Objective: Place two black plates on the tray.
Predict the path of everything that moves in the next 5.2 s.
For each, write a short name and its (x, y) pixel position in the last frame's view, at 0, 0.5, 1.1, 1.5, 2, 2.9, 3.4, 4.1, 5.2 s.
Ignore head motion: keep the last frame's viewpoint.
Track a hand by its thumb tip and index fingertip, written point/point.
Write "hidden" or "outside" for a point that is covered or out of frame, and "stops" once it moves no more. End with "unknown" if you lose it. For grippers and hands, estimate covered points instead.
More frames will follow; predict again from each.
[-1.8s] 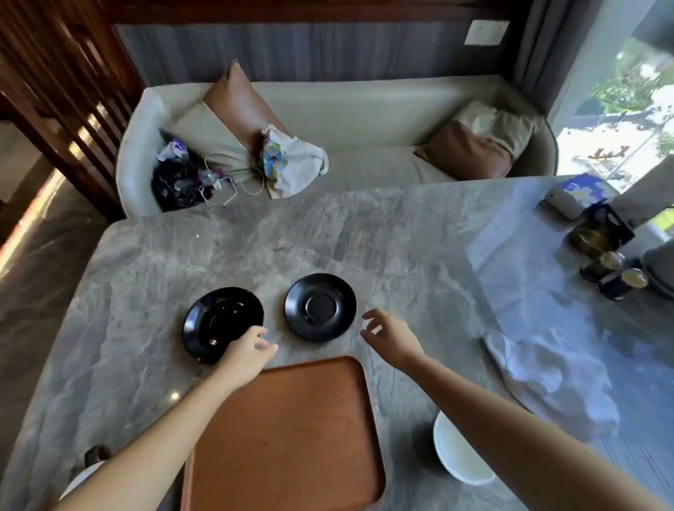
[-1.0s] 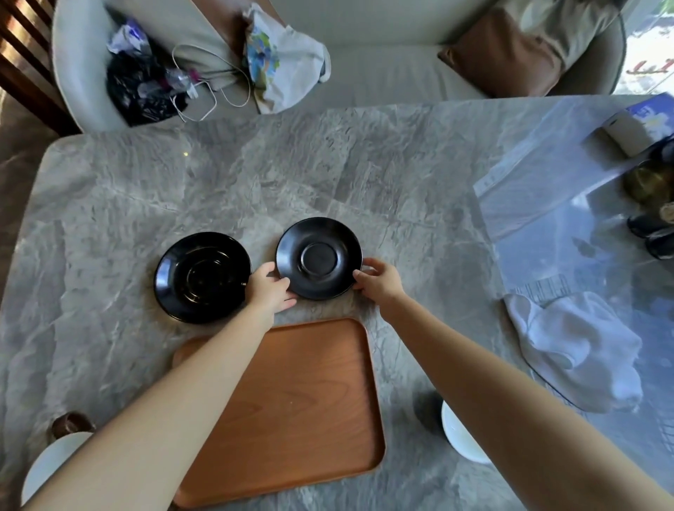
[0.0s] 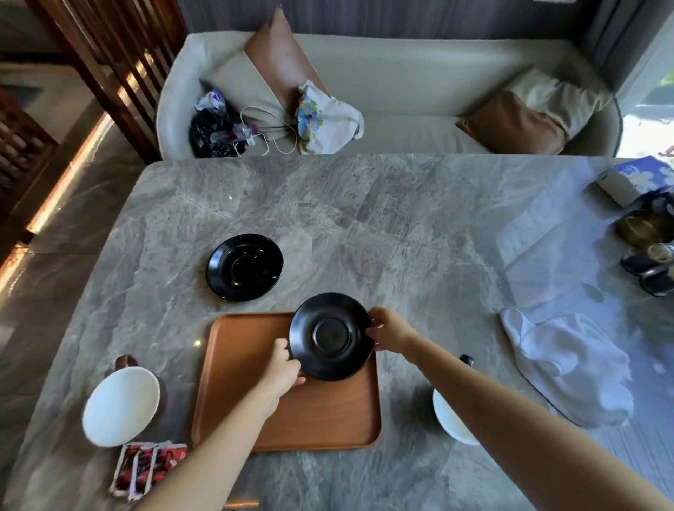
glossy black saucer: (244, 268) (244, 268) (244, 268) (244, 268) (244, 268) (246, 276) (249, 333) (241, 343) (241, 346)
left hand: (295, 363)/(297, 347) (296, 363)/(306, 347) (299, 355)/(297, 345) (300, 363)/(304, 358) (242, 309)/(247, 307) (211, 288)/(209, 274) (214, 335)/(222, 328) (202, 345)/(198, 344) (198, 355)/(200, 350)
right hand: (373, 333)/(363, 327) (377, 333)/(364, 315) (379, 334)/(371, 320) (380, 339)/(374, 321) (338, 292)/(342, 286) (279, 282)/(279, 265) (282, 300)/(280, 302) (273, 308)/(275, 311) (267, 313)/(270, 314)

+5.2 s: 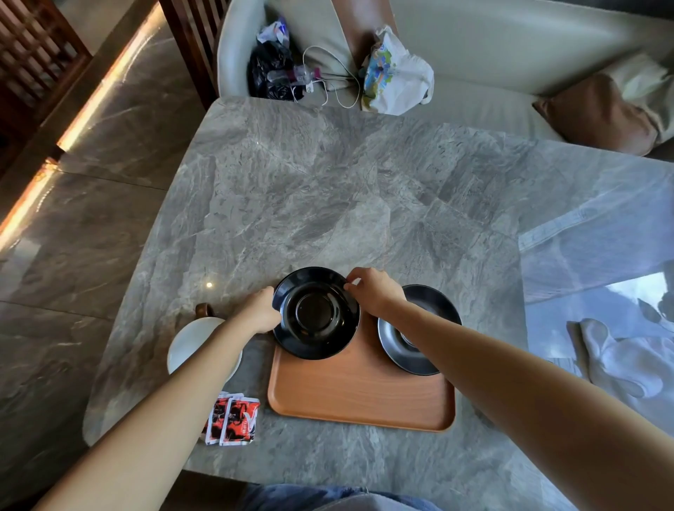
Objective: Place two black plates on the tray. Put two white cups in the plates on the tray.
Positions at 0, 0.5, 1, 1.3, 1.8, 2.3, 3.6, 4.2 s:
white cup with brown handle: (203, 351) (203, 351) (203, 351) (207, 354) (227, 317) (309, 306) (313, 309) (321, 313)
left hand: (273, 313)/(275, 309) (294, 310)/(271, 282) (194, 340)/(170, 318) (186, 367)/(182, 351) (207, 326)/(206, 307) (288, 309)/(292, 290) (294, 288)/(289, 261) (436, 338)/(429, 283)
right hand: (346, 284)/(346, 284) (341, 294)/(346, 278) (269, 315)/(263, 303) (229, 348)/(232, 326) (256, 319)/(248, 296) (334, 316)/(330, 290) (346, 296)/(353, 285) (445, 342)/(455, 296)

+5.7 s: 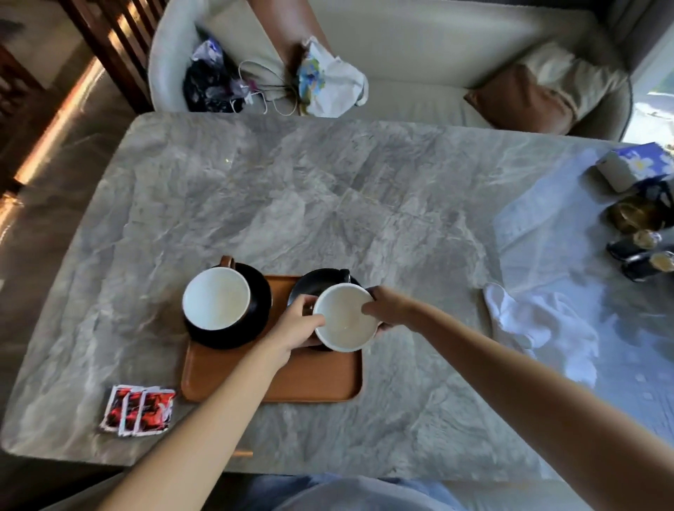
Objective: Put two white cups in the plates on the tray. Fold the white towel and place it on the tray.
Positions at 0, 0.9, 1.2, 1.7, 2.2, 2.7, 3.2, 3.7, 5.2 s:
white cup with black handle: (345, 317) (326, 308) stops
white towel: (546, 330) (546, 330) (546, 330) (546, 330) (546, 330) (546, 330) (546, 330) (546, 342) (472, 281)
left hand: (322, 318)/(323, 301) (307, 308)/(306, 294) (308, 305)/(308, 293) (308, 301)/(308, 290) (309, 300)/(304, 281) (350, 309)/(343, 255) (437, 325)/(433, 272) (505, 350)/(502, 307) (426, 326)/(420, 319)
right hand: (367, 309)/(356, 305) (345, 303)/(343, 298) (349, 301)/(342, 286) (348, 300)/(338, 281) (345, 302)/(350, 288) (365, 306)/(382, 271) (447, 329)/(469, 292) (528, 352)/(518, 334) (564, 321)/(574, 327)

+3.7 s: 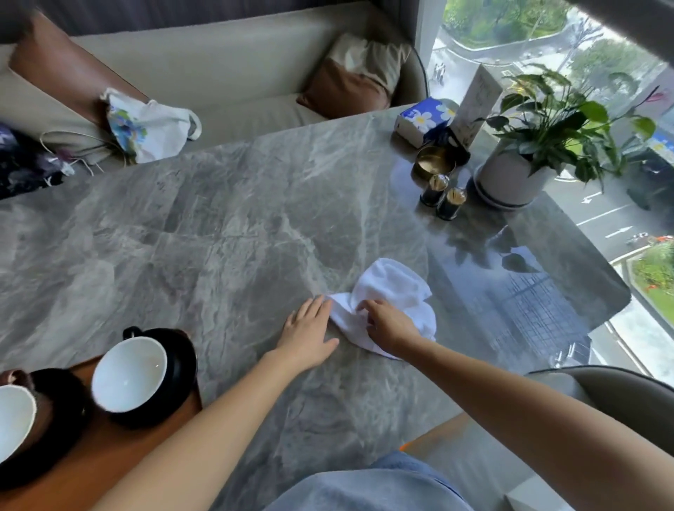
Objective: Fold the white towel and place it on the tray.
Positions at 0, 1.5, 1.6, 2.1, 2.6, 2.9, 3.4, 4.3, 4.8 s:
white towel: (388, 307) (285, 284) (295, 307) (304, 325) (300, 304) (301, 303) (299, 296) (293, 294) (294, 299)
left hand: (338, 335)/(328, 294) (244, 349)/(240, 343) (253, 379)/(251, 371) (241, 369)/(238, 380) (222, 299)/(228, 305) (223, 293)/(225, 299) (224, 283)/(226, 300) (259, 294)/(244, 269) (279, 314)/(262, 289)
right hand: (369, 324)/(362, 310) (381, 284)/(393, 286) (391, 315)/(405, 312) (376, 319)/(384, 322) (352, 249)/(353, 260) (353, 251)/(356, 264) (354, 243)/(355, 256) (329, 263)/(333, 241) (317, 297)/(312, 270)

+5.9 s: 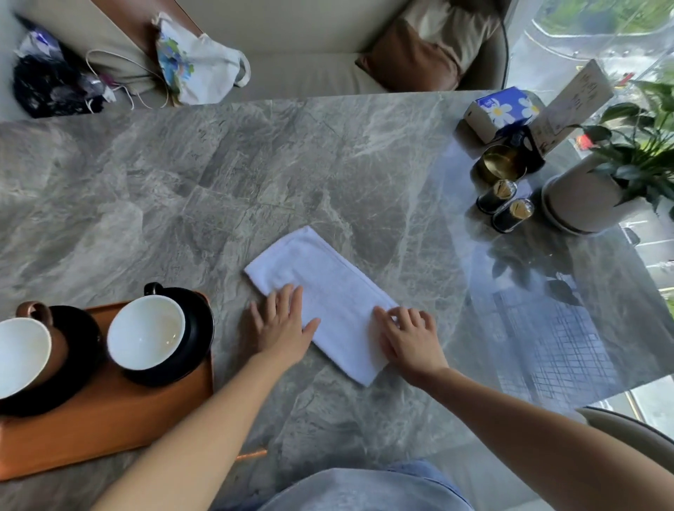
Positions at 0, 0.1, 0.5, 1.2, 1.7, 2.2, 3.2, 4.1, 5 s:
white towel: (327, 301) (330, 303) (335, 312) (333, 312) (334, 312) (334, 313) (339, 306) (347, 352) (357, 342)
left hand: (315, 316)/(297, 285) (315, 312)/(301, 275) (323, 340)/(329, 302) (294, 396)/(303, 385) (305, 401)/(309, 390) (314, 407)/(311, 386) (315, 345)/(308, 337) (312, 353)/(302, 353) (315, 311)/(316, 309)
right hand: (385, 342)/(382, 312) (381, 353)/(375, 325) (374, 398)/(356, 373) (382, 377)/(386, 375) (391, 375)/(387, 377) (386, 365)/(377, 364) (381, 322)/(392, 331) (379, 331)/(380, 339) (389, 300)/(397, 317)

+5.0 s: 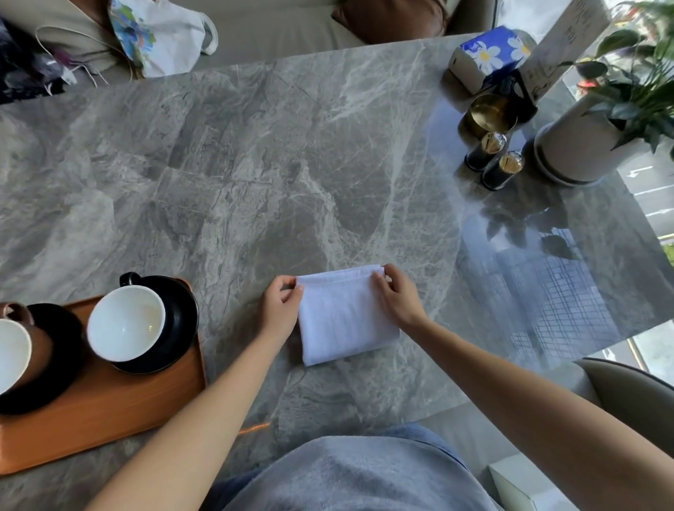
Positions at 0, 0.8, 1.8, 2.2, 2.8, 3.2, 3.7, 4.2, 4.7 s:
white towel: (345, 315) (345, 317) (339, 313) (339, 313) (340, 313) (344, 323) (338, 337) (338, 335) (335, 331)
left hand: (300, 287)/(301, 286) (299, 299)/(298, 300) (338, 332)/(325, 300) (338, 337)/(324, 297) (323, 364)/(328, 325) (307, 354)/(320, 333) (303, 361)/(307, 344) (301, 332)/(299, 332) (297, 327)/(286, 324)
right hand: (375, 271)/(384, 287) (370, 272)/(388, 291) (349, 320)/(342, 288) (349, 321)/(342, 287) (386, 338)/(380, 332) (389, 347)/(382, 340) (380, 346)/(372, 335) (377, 323)/(373, 306) (373, 318)/(363, 292)

